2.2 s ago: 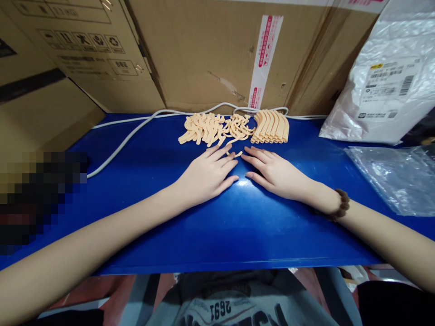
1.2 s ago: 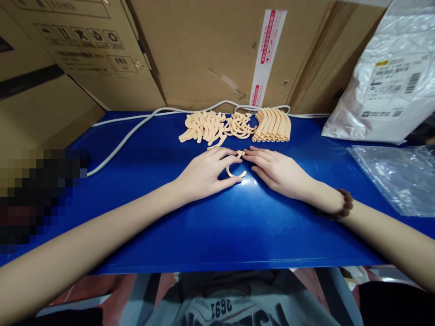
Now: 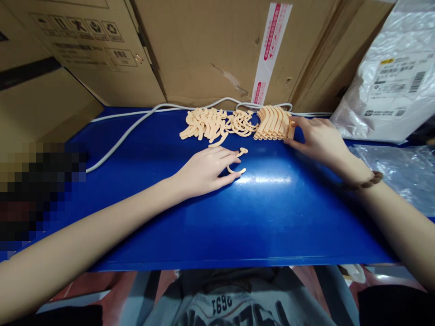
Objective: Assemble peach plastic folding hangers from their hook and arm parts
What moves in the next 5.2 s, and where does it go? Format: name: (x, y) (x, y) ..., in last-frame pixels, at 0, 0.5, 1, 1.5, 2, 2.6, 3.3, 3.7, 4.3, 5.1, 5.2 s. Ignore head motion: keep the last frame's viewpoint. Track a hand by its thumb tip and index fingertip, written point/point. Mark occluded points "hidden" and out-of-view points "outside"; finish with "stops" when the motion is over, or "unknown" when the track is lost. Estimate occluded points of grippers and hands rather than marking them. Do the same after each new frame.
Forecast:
peach plastic hanger hook: (229, 168) (228, 171) (224, 153) (234, 168) (237, 167) (266, 138) (256, 148) (254, 140) (256, 139) stops
long peach hanger arm: (292, 129) (315, 124) (255, 175) (244, 183) (244, 183) (242, 177) (226, 173) (224, 169) (224, 168) (227, 162) (227, 162)
left hand: (241, 174)/(240, 164) (238, 178)/(243, 161) (238, 157)/(232, 147) (242, 182)/(247, 165) (246, 180)/(249, 162) (251, 187)/(251, 178) (233, 173)/(228, 173) (228, 171)/(226, 168) (235, 166)/(231, 169) (234, 163)/(228, 165) (233, 164)/(229, 165)
right hand: (285, 139)/(289, 119) (328, 110)/(313, 94) (239, 206)/(231, 205) (261, 164)/(253, 155) (259, 161)/(260, 159) (255, 159)/(258, 166) (250, 167)/(253, 168) (243, 157)/(249, 150) (246, 158)/(251, 146) (249, 156)/(253, 143) (249, 155)/(253, 143)

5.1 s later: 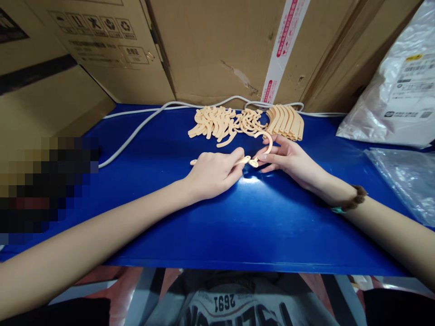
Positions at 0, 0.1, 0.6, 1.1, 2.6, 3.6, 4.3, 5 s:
long peach hanger arm: (235, 163) (235, 162) (236, 162) (239, 161) (223, 157) (224, 158) (224, 161) (229, 175)
left hand: (243, 164)/(237, 166) (242, 165)/(237, 166) (243, 166)/(245, 161) (246, 164)/(251, 160) (244, 164)/(251, 156) (241, 165)/(249, 158) (241, 169)/(250, 162) (246, 176)/(248, 173)
right hand: (259, 157)/(263, 144) (259, 156)/(263, 144) (261, 155)/(264, 137) (265, 153)/(262, 132) (264, 155)/(270, 141) (262, 155)/(262, 130) (265, 158)/(259, 136) (258, 163)/(256, 139)

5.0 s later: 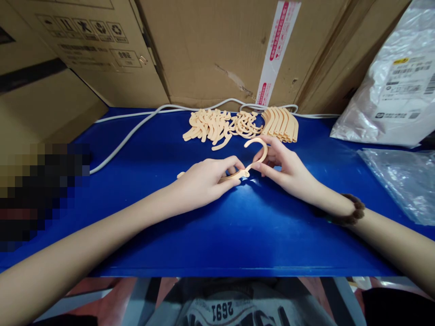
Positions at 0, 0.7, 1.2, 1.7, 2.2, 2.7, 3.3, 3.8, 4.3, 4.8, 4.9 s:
peach plastic hanger hook: (263, 145) (236, 142) (239, 142) (241, 143) (241, 143) (240, 143) (238, 136) (237, 136) (238, 137) stops
long peach hanger arm: (224, 178) (208, 186) (209, 186) (210, 187) (210, 186) (210, 186) (213, 182) stops
long peach hanger arm: (295, 126) (295, 126) (299, 129) (308, 138) (309, 148) (307, 114) (263, 160) (255, 166) (252, 171) stops
left hand: (242, 179)/(243, 176) (237, 164)/(238, 163) (238, 165)/(243, 164) (240, 167)/(243, 165) (239, 167)/(243, 166) (238, 167)/(242, 165) (237, 162)/(240, 159) (236, 162)/(240, 160) (236, 160)/(241, 159) (235, 162)/(243, 160) (235, 162)/(244, 160)
right hand: (253, 166)/(251, 142) (303, 123)/(299, 117) (304, 126)/(302, 118) (303, 137)/(310, 127) (304, 136)/(315, 135) (303, 129)/(308, 124) (262, 166)/(263, 160) (255, 171)/(250, 164) (256, 176)/(254, 172) (251, 177)/(245, 166) (250, 177)/(243, 166)

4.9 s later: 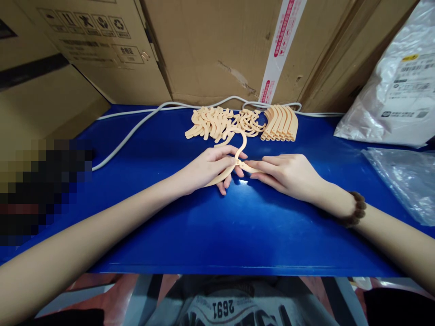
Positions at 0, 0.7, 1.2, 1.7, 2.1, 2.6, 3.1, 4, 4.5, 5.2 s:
left hand: (238, 160)/(247, 158) (246, 167)/(253, 162) (244, 168)/(249, 166) (243, 168)/(246, 166) (242, 168)/(243, 165) (244, 169)/(243, 168) (244, 168)/(241, 166) (244, 164)/(247, 162) stops
right hand: (253, 176)/(246, 165) (253, 177)/(250, 169) (252, 175)/(255, 170) (254, 174)/(255, 170) (253, 177)/(254, 170) (253, 179)/(252, 171) (253, 179)/(249, 169) (251, 177)/(248, 177) stops

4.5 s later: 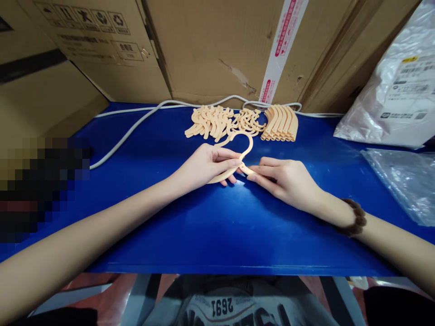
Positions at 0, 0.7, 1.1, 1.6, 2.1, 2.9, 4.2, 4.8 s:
peach plastic hanger hook: (250, 139) (250, 138) (248, 137) (247, 147) (250, 150) (247, 151) (238, 153) (248, 158)
long peach hanger arm: (219, 178) (221, 178) (216, 168) (214, 169) (212, 168) (211, 169) (220, 176) (250, 186)
long peach hanger arm: (254, 174) (253, 172) (260, 169) (262, 167) (262, 156) (258, 156) (242, 154) (252, 150)
left hand: (244, 163)/(248, 162) (244, 163)/(247, 163) (241, 170)/(238, 168) (244, 173)/(233, 172) (242, 176)/(230, 177) (240, 177)/(229, 178) (250, 187)/(237, 185) (248, 190)/(243, 183)
right hand: (251, 176)/(248, 177) (250, 175)/(250, 180) (253, 173)/(253, 177) (253, 173)/(253, 169) (253, 175)/(252, 168) (253, 176)/(253, 167) (259, 170)/(245, 168) (267, 162)/(262, 161)

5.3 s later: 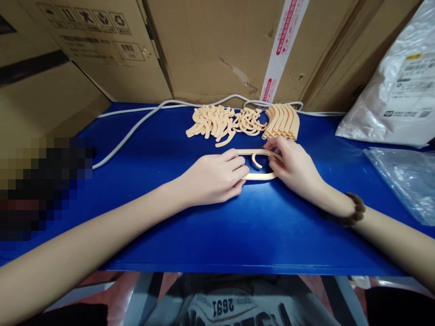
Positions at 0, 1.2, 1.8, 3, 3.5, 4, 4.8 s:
peach plastic hanger hook: (254, 158) (255, 157) (268, 151) (268, 149) (267, 150) (263, 152) (266, 144)
long peach hanger arm: (249, 177) (253, 180) (262, 176) (261, 170) (261, 172) (258, 175) (260, 170)
long peach hanger arm: (257, 152) (259, 154) (275, 146) (275, 143) (274, 143) (270, 147) (273, 137)
short peach hanger end piece: (226, 142) (230, 140) (226, 139) (231, 151) (231, 154) (234, 157) (236, 159)
peach plastic hanger hook: hidden (238, 129) (237, 136) (235, 138) (235, 140) stops
left hand: (245, 178)/(239, 177) (224, 153)/(226, 150) (224, 153)/(224, 151) (222, 161)/(230, 152) (234, 156)/(226, 165) stops
right hand: (274, 159)/(266, 150) (249, 186)/(248, 178) (253, 180)/(251, 172) (253, 174)/(250, 167) (253, 176)/(246, 169) (252, 178)/(242, 168) (256, 175)/(249, 164)

